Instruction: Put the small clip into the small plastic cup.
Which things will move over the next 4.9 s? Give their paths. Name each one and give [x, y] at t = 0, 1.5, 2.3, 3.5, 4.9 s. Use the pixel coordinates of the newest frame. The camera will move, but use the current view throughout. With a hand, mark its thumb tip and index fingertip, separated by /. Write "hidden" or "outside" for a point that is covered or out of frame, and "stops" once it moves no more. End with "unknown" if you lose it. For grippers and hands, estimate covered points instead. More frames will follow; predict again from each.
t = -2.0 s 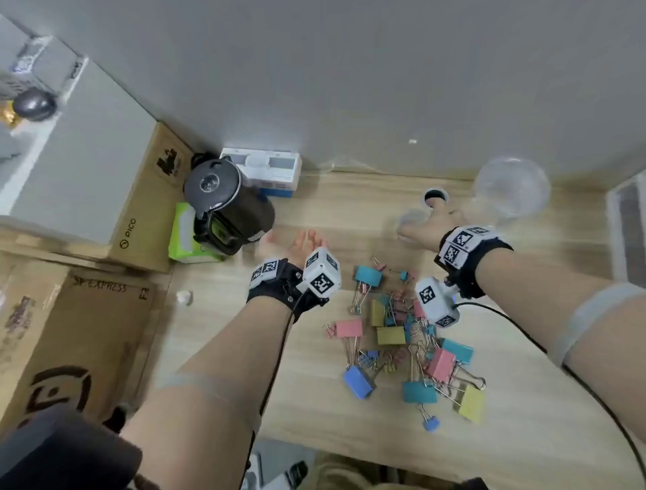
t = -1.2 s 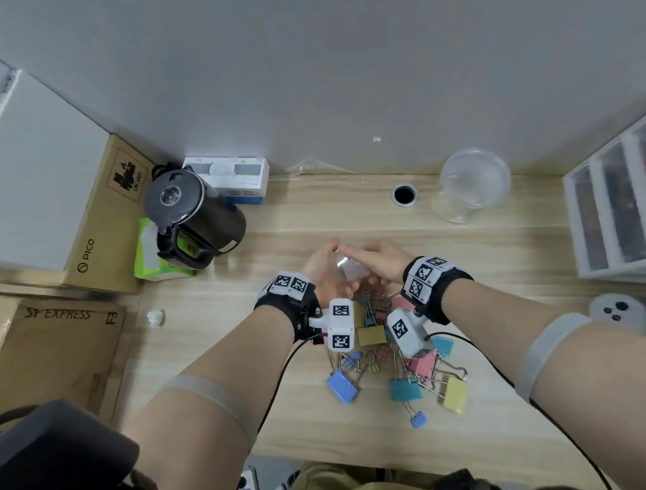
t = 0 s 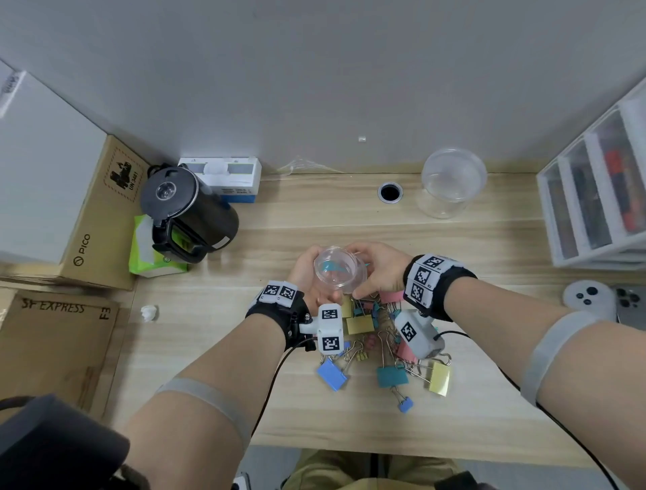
small clear plastic cup: [338, 269] [322, 296] [334, 287] [311, 281] [302, 275]
small pink binder clip: hidden [376, 265] hidden hidden [353, 254]
left hand: [335, 256]/[352, 271] [320, 283]/[342, 293] [331, 275]/[346, 289] [309, 268]/[328, 284] [300, 260]/[317, 280]
right hand: [355, 298]/[343, 254] [381, 312]/[363, 299] [354, 270]/[357, 261] [366, 289]/[357, 260] [356, 259]/[342, 254]

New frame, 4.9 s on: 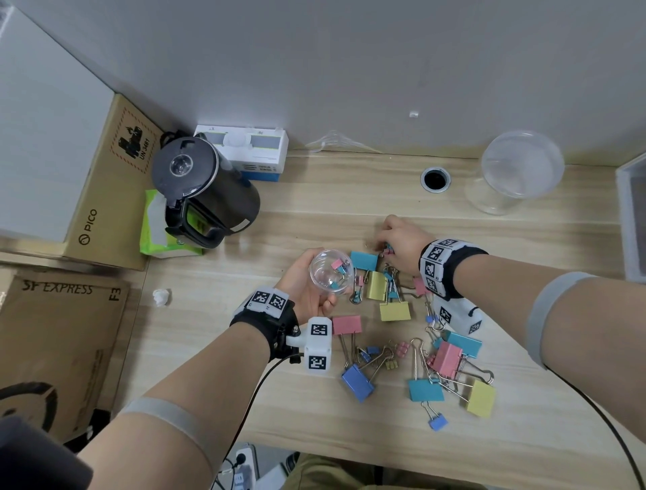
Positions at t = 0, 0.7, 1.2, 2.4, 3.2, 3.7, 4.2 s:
small clear plastic cup: [331, 271] [337, 273] [334, 273] [350, 281] [304, 299] [304, 302] [305, 306]
small pink binder clip: [388, 249] [390, 244] [380, 243] [358, 265] hidden hidden hidden
left hand: [330, 254]/[347, 277] [338, 258]/[354, 277] [332, 258]/[349, 279] [349, 259]/[369, 281] [301, 286]/[320, 306] [299, 289]/[318, 310] [297, 294]/[319, 311]
right hand: [390, 254]/[374, 247] [391, 247]/[384, 240] [390, 245]/[378, 237] [355, 276]/[355, 262] [358, 306]/[355, 281] [365, 297]/[359, 290] [366, 296]/[362, 293]

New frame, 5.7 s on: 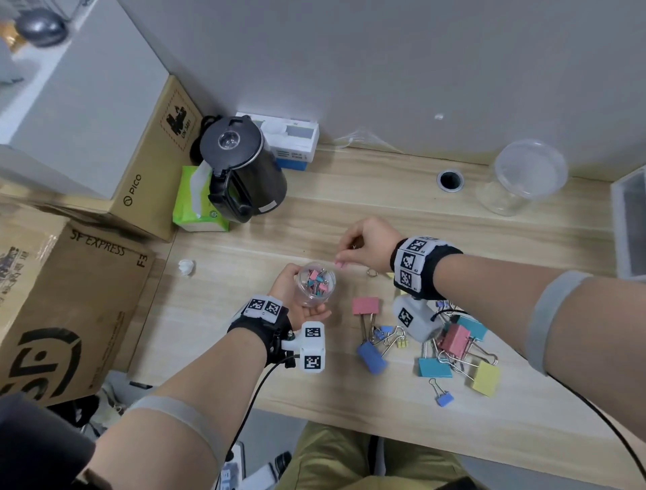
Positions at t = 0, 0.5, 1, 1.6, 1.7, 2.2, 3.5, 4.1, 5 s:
small clear plastic cup: [315, 283] [342, 277] [346, 293] [349, 294] [349, 293] [351, 295] [352, 283] stops
small blue binder clip: [386, 330] [386, 330] [388, 325] [391, 319] [388, 319] [383, 318] hidden hidden hidden
left hand: [309, 272]/[327, 289] [336, 265]/[357, 285] [344, 283]/[363, 298] [341, 282]/[364, 298] [342, 281]/[364, 298] [347, 281]/[365, 298] [348, 273]/[369, 288] stops
right hand: [337, 259]/[342, 260] [367, 247]/[362, 246] [375, 335]/[394, 326] [389, 323]/[393, 313] [386, 325]/[389, 312] [379, 326]/[382, 308] [394, 322]/[378, 306] [396, 320]/[380, 308] [395, 314]/[382, 309]

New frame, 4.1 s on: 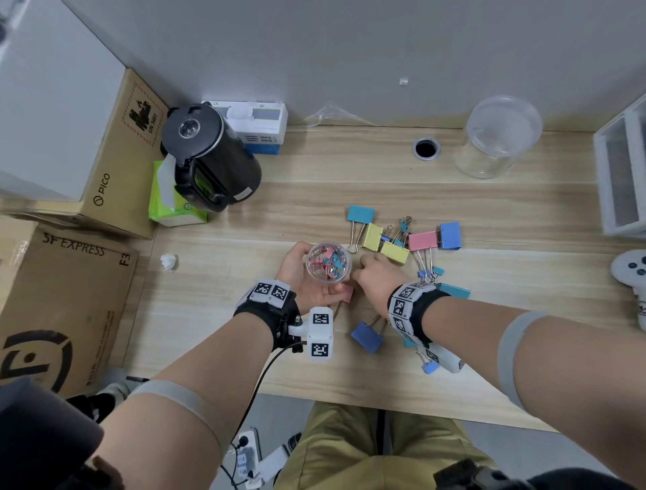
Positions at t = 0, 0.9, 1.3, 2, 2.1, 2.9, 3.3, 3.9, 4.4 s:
small clear plastic cup: [328, 263] [331, 263] [331, 264] [340, 264] [343, 261] [343, 268] [345, 265] [343, 265] [339, 266]
left hand: [319, 252]/[342, 264] [323, 252]/[346, 264] [324, 253]/[347, 267] [336, 245]/[353, 262] [335, 244]/[355, 263] [336, 256]/[360, 274] [337, 252]/[361, 271] [335, 252]/[359, 268] [331, 252]/[355, 271]
right hand: [377, 294]/[362, 284] [376, 288]/[364, 284] [386, 282]/[373, 282] [335, 256]/[336, 248] [340, 243]/[341, 238] [394, 295]/[399, 284] [387, 331]/[392, 294] [401, 291]/[390, 278] [395, 286]/[374, 277]

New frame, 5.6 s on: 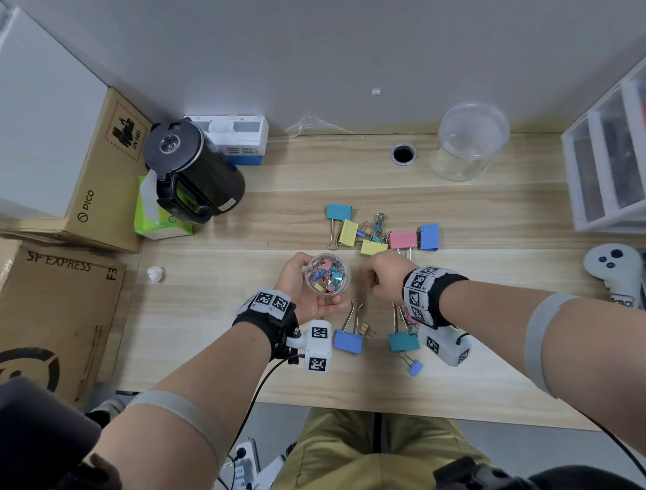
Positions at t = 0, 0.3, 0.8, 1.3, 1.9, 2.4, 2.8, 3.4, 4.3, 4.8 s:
small clear plastic cup: [326, 275] [328, 270] [343, 265] [349, 268] [351, 269] stops
small blue binder clip: hidden [358, 233] [336, 265] hidden hidden hidden hidden hidden hidden hidden
small teal binder clips: hidden hidden hidden [420, 274] [420, 274] [401, 285] [400, 286] [401, 283] [403, 279] [406, 280]
left hand: [318, 263]/[341, 278] [319, 258]/[342, 274] [333, 251]/[354, 269] [341, 256]/[361, 274] [344, 256]/[365, 274] [341, 257]/[360, 273] stops
right hand: [380, 282]/[370, 286] [363, 244]/[362, 237] [353, 245]/[351, 239] [437, 280]/[437, 273] [415, 299]/[425, 266] [402, 297]/[396, 272] [394, 300]/[383, 276] [400, 289]/[393, 281] [406, 290]/[393, 286] [398, 290]/[395, 284]

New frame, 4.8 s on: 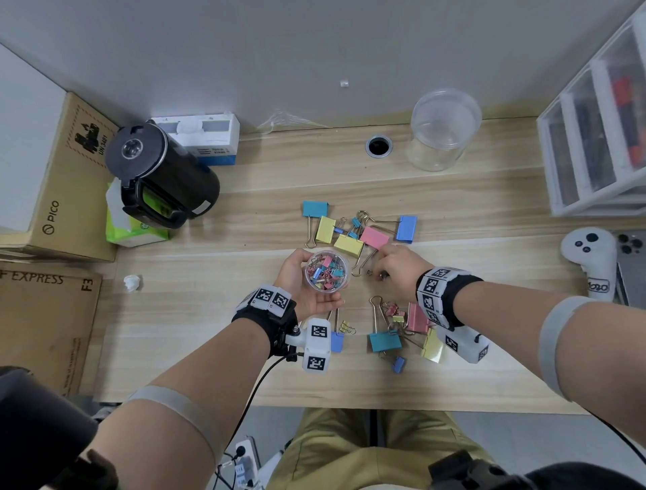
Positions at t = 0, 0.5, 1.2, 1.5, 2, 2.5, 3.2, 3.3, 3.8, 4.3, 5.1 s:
small clear plastic cup: [326, 272] [327, 271] [328, 271] [329, 266] [330, 272] [331, 276] [330, 278] [330, 278] [330, 276] [331, 275] [337, 279]
small teal binder clips: [384, 275] [386, 273] [384, 268] [367, 236] [329, 265] [332, 274] [333, 277] [333, 276] [334, 274] [333, 273] hidden
small pink and yellow binder clips: [396, 315] [396, 315] [396, 315] [396, 315] [396, 315] [396, 315] [389, 300] [389, 300] [388, 283] [388, 265] [340, 271]
left hand: [317, 259]/[339, 275] [319, 258]/[341, 275] [319, 258]/[342, 276] [317, 253]/[340, 270] [325, 253]/[345, 271] [319, 264]/[344, 280] [320, 266]/[344, 281] [320, 265]/[343, 280] [320, 264]/[345, 279] [320, 262]/[343, 278] [330, 264]/[349, 281]
right hand: [377, 286]/[375, 279] [393, 278]/[379, 279] [386, 274]/[375, 278] [363, 248]/[356, 242] [332, 268]/[319, 260] [391, 309]/[378, 290] [391, 303]/[382, 292] [389, 309]/[382, 290] [390, 291]/[374, 287] [386, 271]/[378, 266] [346, 266]/[335, 253]

